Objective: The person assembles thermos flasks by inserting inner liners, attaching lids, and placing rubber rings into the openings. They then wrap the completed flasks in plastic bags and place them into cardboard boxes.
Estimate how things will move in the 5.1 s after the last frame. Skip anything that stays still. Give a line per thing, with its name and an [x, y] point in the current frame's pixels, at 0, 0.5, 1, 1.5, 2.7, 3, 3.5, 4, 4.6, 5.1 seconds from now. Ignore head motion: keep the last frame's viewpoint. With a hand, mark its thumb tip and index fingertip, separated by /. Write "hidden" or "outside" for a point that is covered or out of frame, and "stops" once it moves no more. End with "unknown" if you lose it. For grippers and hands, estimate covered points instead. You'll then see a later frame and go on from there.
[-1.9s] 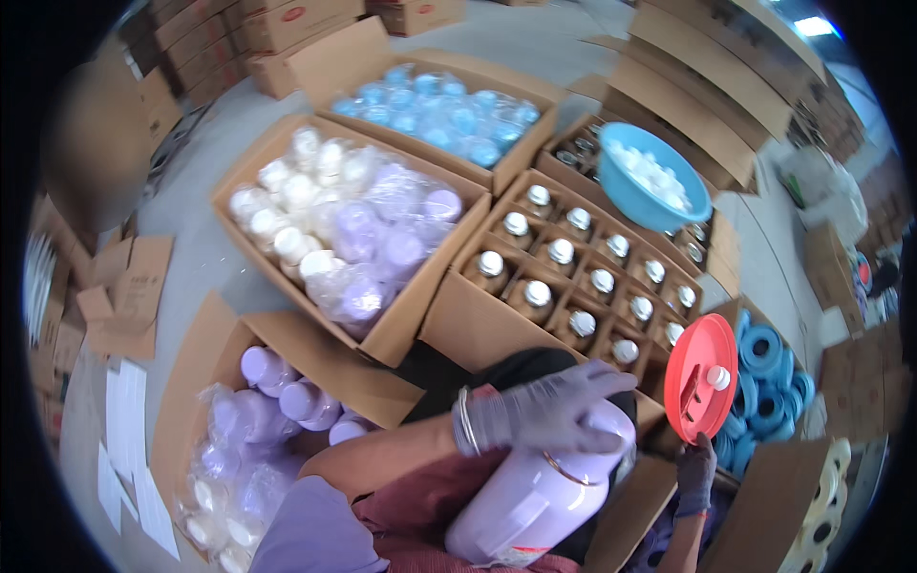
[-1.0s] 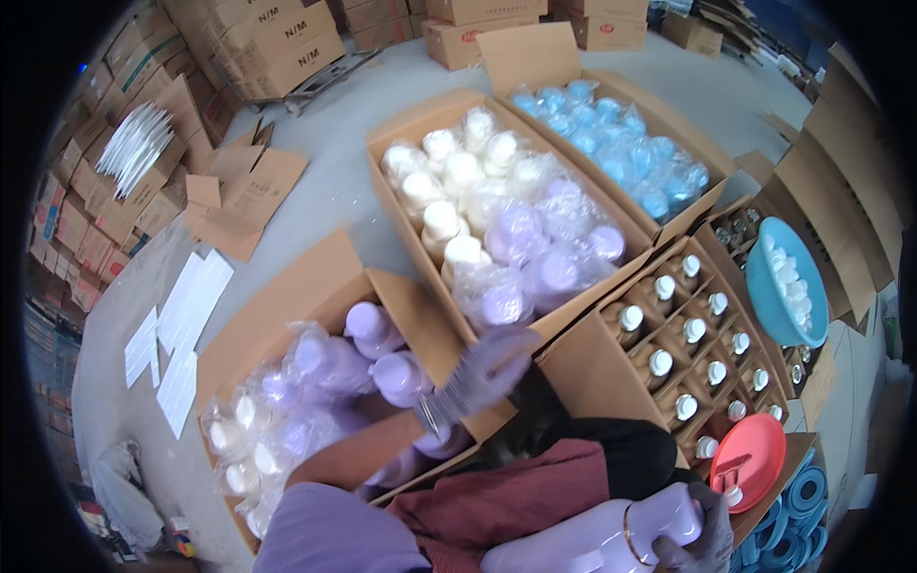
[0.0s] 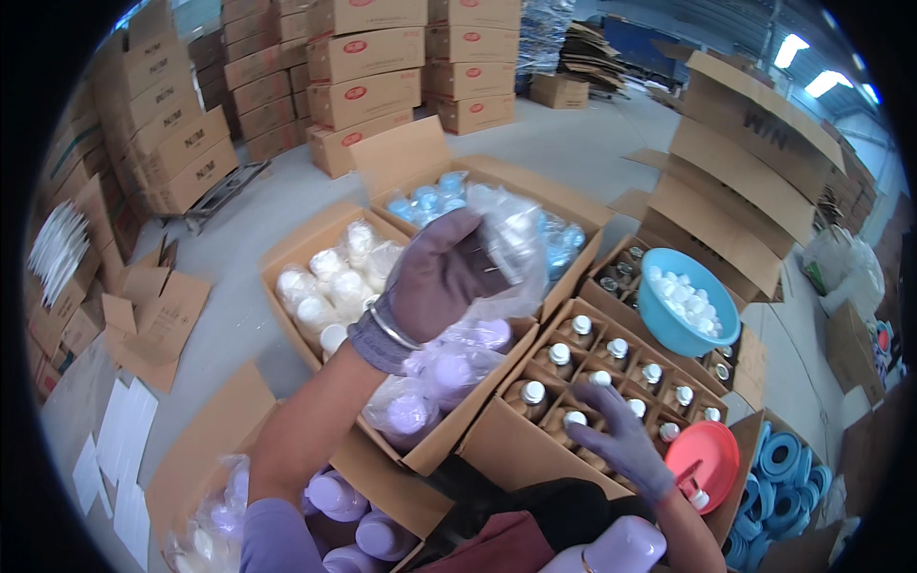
purple thermos flask: [602, 559] [602, 559] [602, 559] outside hidden hidden hidden hidden hidden hidden
clear plastic bag: [504, 251] [648, 328] [616, 459] [563, 568] hidden hidden hidden hidden hidden hidden
bunch of clear plastic bags: [534, 261] [534, 261] [534, 261] [534, 261] [534, 261] [534, 261] [534, 261] [534, 261] [505, 282] [502, 266]
left hand: [456, 215]/[495, 209] [587, 415]/[589, 341] [569, 502]/[574, 492] outside [420, 365]/[417, 348] [547, 322]/[527, 312] [497, 336]/[478, 337] [501, 357]/[485, 355] [478, 283]/[477, 262] [469, 254]/[464, 252]
right hand: [573, 431]/[581, 391] [686, 349]/[663, 342] [668, 500]/[675, 486] outside [567, 483]/[566, 460] [540, 481]/[541, 464] [539, 473]/[539, 458] [574, 441]/[572, 416] [524, 293]/[528, 286] [543, 263]/[538, 245]

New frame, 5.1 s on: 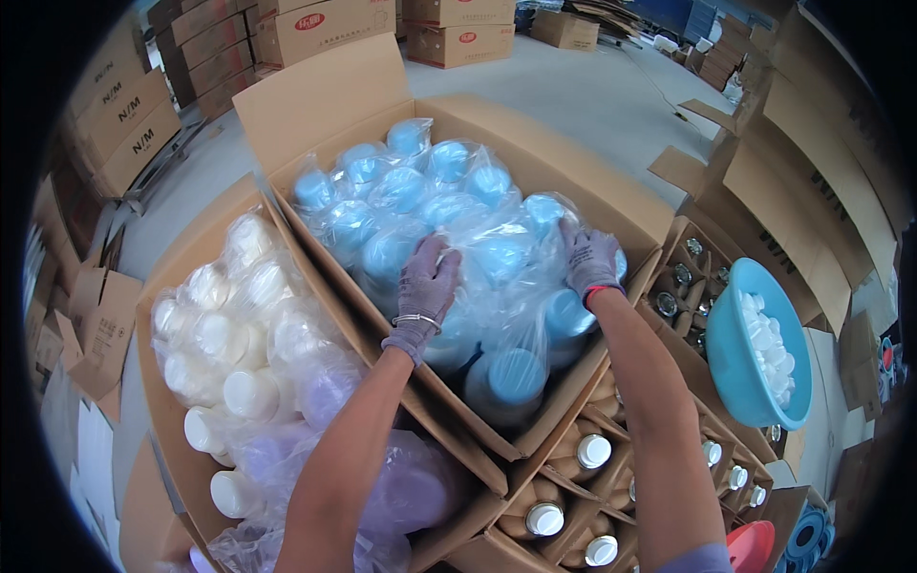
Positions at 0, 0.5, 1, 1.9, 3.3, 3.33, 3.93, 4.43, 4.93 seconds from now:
bunch of clear plastic bags: [509, 279] [610, 384] outside [651, 452] hidden hidden hidden hidden hidden
blue thermos shell: [503, 394] [503, 394] [503, 394] [503, 394] [503, 394] [503, 394] outside outside hidden
blue cup cap: [514, 375] [514, 375] [514, 375] [514, 375] outside outside outside stops
silver glass liner: [635, 570] [635, 570] [635, 570] [635, 570] [635, 570] [635, 570] [635, 570] [612, 536] outside
left hand: [452, 254]/[443, 247] [572, 388]/[579, 345] [585, 361]/[591, 331] outside unknown
right hand: [570, 261]/[565, 232] [594, 416]/[611, 334] outside/[629, 566] outside unknown

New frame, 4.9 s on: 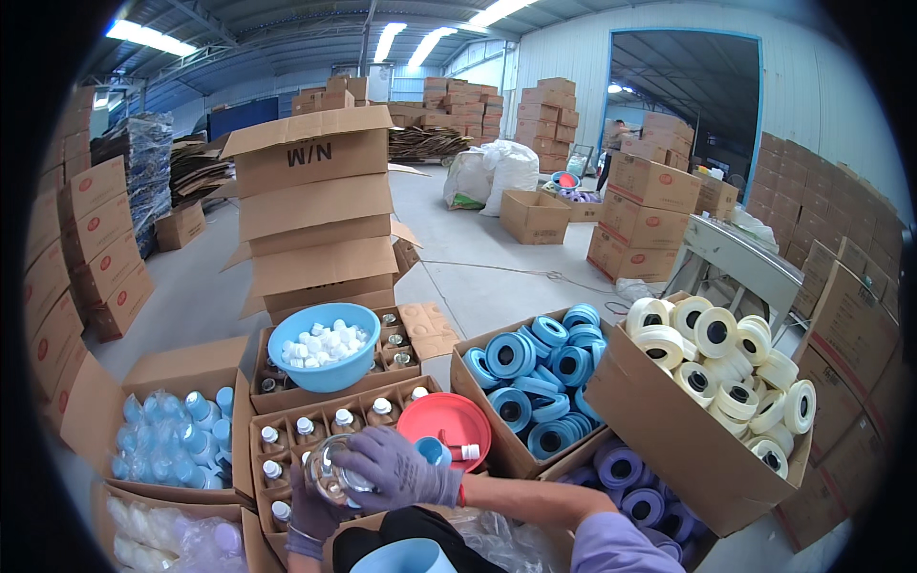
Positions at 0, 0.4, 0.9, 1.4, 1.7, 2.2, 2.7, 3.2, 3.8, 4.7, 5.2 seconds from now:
blue thermos shell: [401, 562] outside outside outside outside outside outside [406, 568] outside stops
silver glass liner: [338, 471] [357, 527] [368, 554] outside outside outside outside stops
blue base ring with black center: hidden hidden hidden hidden hidden [546, 442] [549, 441] [545, 442] [334, 505] [331, 507] [327, 501]
left hand: [288, 466]/[332, 458] [326, 519]/[314, 480] outside outside outside outside outside outside/[408, 568] [324, 508]/[314, 483] [302, 517]/[312, 488] [337, 533]/[314, 489]
right hand: [350, 491]/[336, 457] [453, 554]/[433, 525] outside outside/[354, 556] outside/[408, 570] [461, 497]/[456, 477] [547, 422]/[556, 410] [550, 420]/[552, 409] [384, 495]/[367, 465] [354, 522]/[346, 497] [330, 495]/[315, 466]

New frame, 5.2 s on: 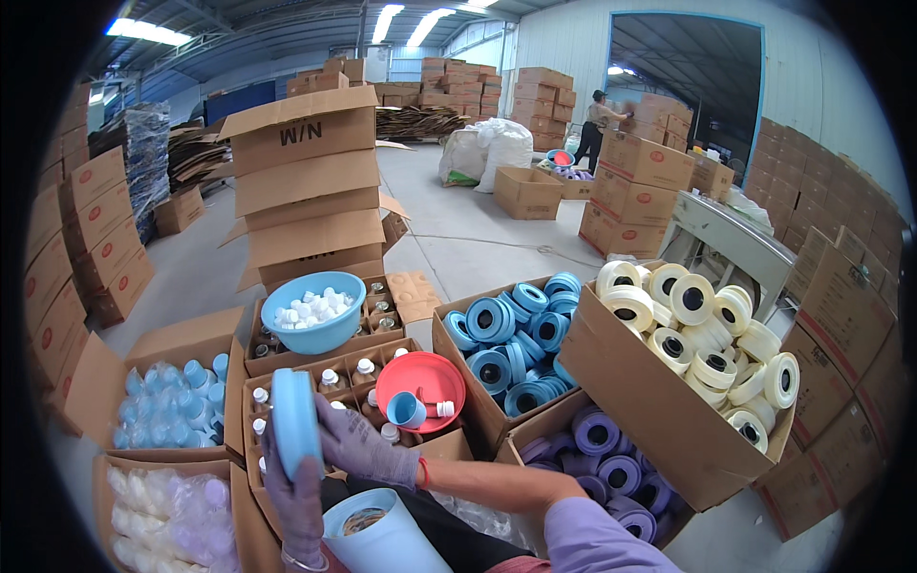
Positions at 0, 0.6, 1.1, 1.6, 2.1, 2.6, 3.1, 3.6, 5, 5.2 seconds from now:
blue thermos shell: [380, 540] [380, 540] [378, 559] [498, 558] [462, 529] [445, 532] [421, 513] [391, 525] [279, 397] [276, 412]
blue cup cap: [407, 410] [407, 410] [407, 410] [407, 410] [407, 410] [407, 410] [407, 410] [407, 410] [385, 442] [378, 459]
blue base ring with black center: [295, 424] [347, 507] [370, 517] [537, 505] [514, 503] [495, 486] [505, 484] [463, 477] [235, 352] [234, 367]
left hand: [303, 459]/[291, 423] [347, 544]/[344, 496] [364, 531]/[352, 506] [436, 571]/[416, 547] [405, 533]/[407, 526] [386, 526]/[388, 513] [399, 541]/[409, 521] [351, 517]/[361, 508] [301, 444]/[307, 420] [340, 464]/[304, 437]
right hand: [307, 433]/[296, 406] [376, 463]/[359, 468] [375, 484]/[355, 498] [488, 497]/[496, 475] [483, 452]/[457, 468] [488, 479]/[440, 453] [478, 440]/[454, 459] [457, 459]/[426, 432] [379, 456]/[388, 410] [379, 486]/[388, 443]

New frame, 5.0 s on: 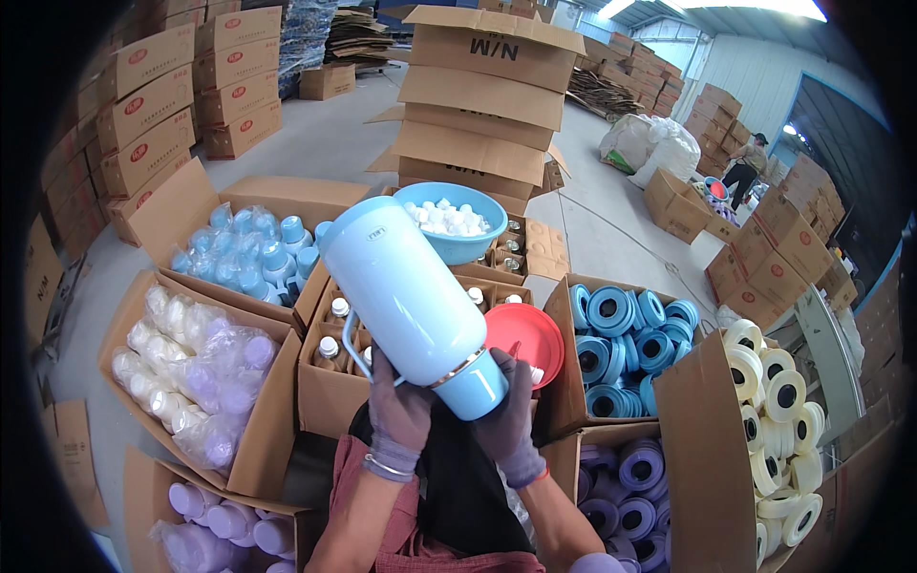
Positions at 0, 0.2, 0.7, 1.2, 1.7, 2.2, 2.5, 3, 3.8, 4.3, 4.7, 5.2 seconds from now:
red plastic bowl: [521, 345] [521, 345] [521, 345] [521, 345] [521, 345] [521, 345] [521, 345] [521, 345] [521, 345] [521, 345] [514, 357] [424, 297]
blue thermos shell: [405, 298] [396, 312] [394, 312] [317, 367] [349, 439] [348, 437] [347, 436] [364, 424] [424, 502] [428, 482] [408, 491] [410, 472]
blue cup cap: [473, 385] [459, 400] [446, 398] hidden hidden hidden hidden hidden [400, 439] [425, 433] [411, 443] [410, 437]
blue base ring with black center: [358, 226] [350, 241] [352, 243] [326, 302] [374, 418] [395, 421] [403, 424] [439, 414] hidden hidden hidden hidden
red wrench tool: hidden [509, 362] [509, 362] [506, 358] [501, 366] [488, 340] [454, 447] [470, 382] [414, 287] stops
small white cap: [536, 375] [536, 375] [536, 375] [536, 375] [536, 375] [536, 375] [536, 375] [536, 375] [525, 355] [489, 255] hidden hidden
left hand: [385, 350]/[400, 327] [416, 388]/[390, 345] [415, 384]/[393, 353] [260, 377]/[270, 357] [286, 434]/[285, 421] [308, 391]/[317, 398] [333, 383]/[345, 388] [298, 385]/[309, 387] [425, 519]/[426, 498] [430, 501]/[430, 479] [372, 494]/[374, 459] [379, 478]/[369, 440]
right hand: [459, 396]/[494, 355] [441, 426]/[483, 391] [433, 438]/[490, 386] [493, 360]/[498, 351] [499, 368]/[497, 367] [469, 346]/[460, 347] [443, 432]/[427, 430] [453, 396]/[454, 402] [516, 376]/[525, 345] [485, 240]/[488, 245] [484, 400]/[492, 375] [430, 351]/[423, 344]

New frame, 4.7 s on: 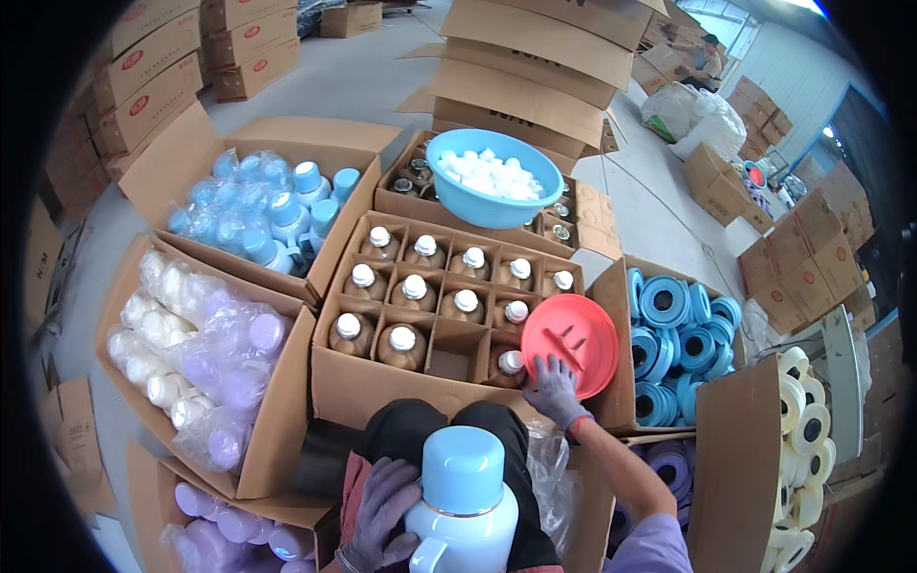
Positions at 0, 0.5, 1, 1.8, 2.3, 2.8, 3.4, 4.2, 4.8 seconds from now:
red plastic bowl: [569, 347] [476, 271] [436, 258] stops
blue thermos shell: [463, 531] [467, 514] [478, 545] [501, 559] [498, 538] [498, 538] [486, 523] [476, 511] [387, 552]
blue cup cap: [463, 467] [464, 463] [446, 459] [441, 464] [500, 488] [500, 488] [500, 488] [492, 429] [304, 572]
clear plastic bag: hidden hidden hidden hidden [566, 414] [486, 395] [468, 403] [473, 488] [387, 522]
left hand: [421, 536]/[419, 487] [429, 517]/[415, 467] [424, 523]/[393, 485] [397, 539]/[380, 487] [498, 378]/[531, 387] [423, 413]/[435, 388] [431, 488]/[399, 442] [376, 534]/[375, 511] [361, 559]/[370, 547]
right hand: [527, 387]/[538, 359] [474, 329]/[466, 319] [509, 407]/[509, 387] [627, 490]/[630, 477] [574, 397]/[559, 389] [528, 471]/[511, 459] [540, 407]/[521, 395] outside [517, 498]/[512, 488]

